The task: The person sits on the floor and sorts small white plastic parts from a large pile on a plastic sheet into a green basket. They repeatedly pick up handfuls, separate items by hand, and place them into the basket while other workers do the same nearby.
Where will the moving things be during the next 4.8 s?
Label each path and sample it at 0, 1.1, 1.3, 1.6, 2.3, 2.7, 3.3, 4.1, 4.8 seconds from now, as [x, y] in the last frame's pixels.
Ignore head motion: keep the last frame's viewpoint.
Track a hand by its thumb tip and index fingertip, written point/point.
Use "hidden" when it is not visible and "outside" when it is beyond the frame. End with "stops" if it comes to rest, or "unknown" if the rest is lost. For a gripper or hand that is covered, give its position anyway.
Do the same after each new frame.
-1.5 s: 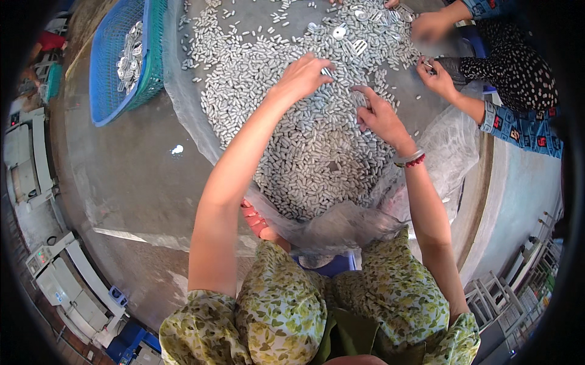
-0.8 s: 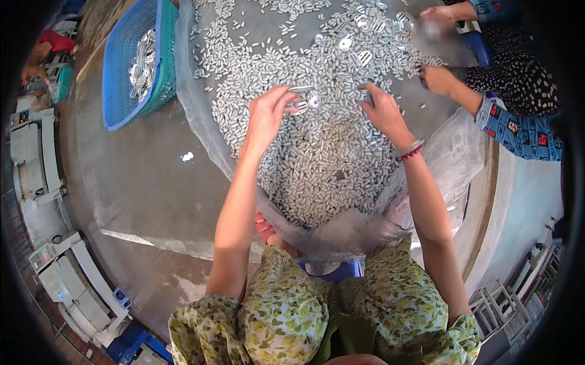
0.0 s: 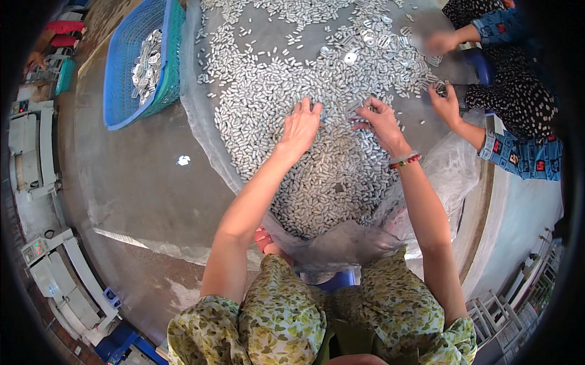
bunch of silver metal buckles: [315, 109] [302, 124] [305, 133] [324, 163] [112, 78] hidden hidden hidden hidden
bunch of silver metal buckles: [358, 114] [382, 123] [375, 122] [337, 157] hidden hidden hidden hidden hidden
bunch of silver metal buckles: hidden hidden hidden hidden [304, 143] [308, 132] [330, 55] [362, 101] [325, 142]
left hand: [321, 122]/[316, 109] [310, 123]/[306, 115] [309, 123]/[313, 122] [319, 140]/[333, 141] [139, 72]/[173, 49] [312, 139]/[312, 129] [318, 52]/[323, 53] [357, 107]/[356, 100] [322, 143]/[321, 133]
right hand: [358, 111]/[361, 110] [390, 110]/[378, 111] [385, 107]/[376, 111] [350, 158]/[327, 140] [370, 133]/[368, 105] [387, 125]/[386, 101] [382, 144]/[383, 127] [394, 149]/[396, 133] [341, 161]/[343, 152]

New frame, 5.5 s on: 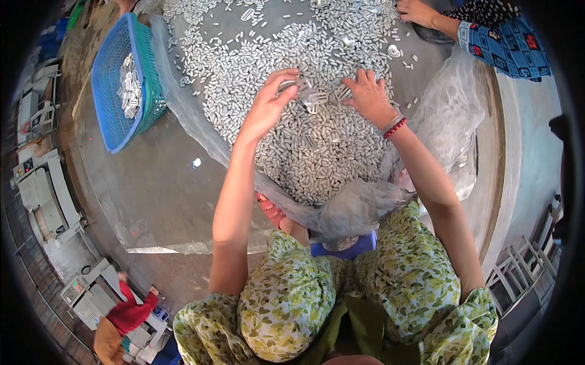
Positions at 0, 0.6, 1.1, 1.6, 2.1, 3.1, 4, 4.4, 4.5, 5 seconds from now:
bunch of silver metal buckles: [291, 89] [294, 94] [307, 86] [310, 95] [278, 91] [302, 129] [313, 124] [279, 123] [191, 89] hidden
bunch of silver metal buckles: [344, 92] [346, 86] [397, 86] [353, 127] [364, 108] [378, 94] [373, 97] hidden hidden hidden
left hand: [293, 88]/[298, 79] [293, 80]/[301, 87] [313, 88]/[308, 84] [314, 100]/[308, 91] [290, 91]/[281, 89] [307, 126]/[300, 126] [309, 109]/[325, 96] [259, 100]/[272, 99] [174, 90]/[189, 66] [243, 233]/[231, 200]
right hand: [348, 99]/[346, 80] [347, 98]/[347, 84] [396, 68]/[387, 87] [345, 133]/[347, 126] [349, 114]/[354, 109] [374, 99]/[377, 89] [366, 102]/[365, 97] [371, 125]/[359, 97] [400, 127]/[391, 97] [455, 292]/[479, 269]

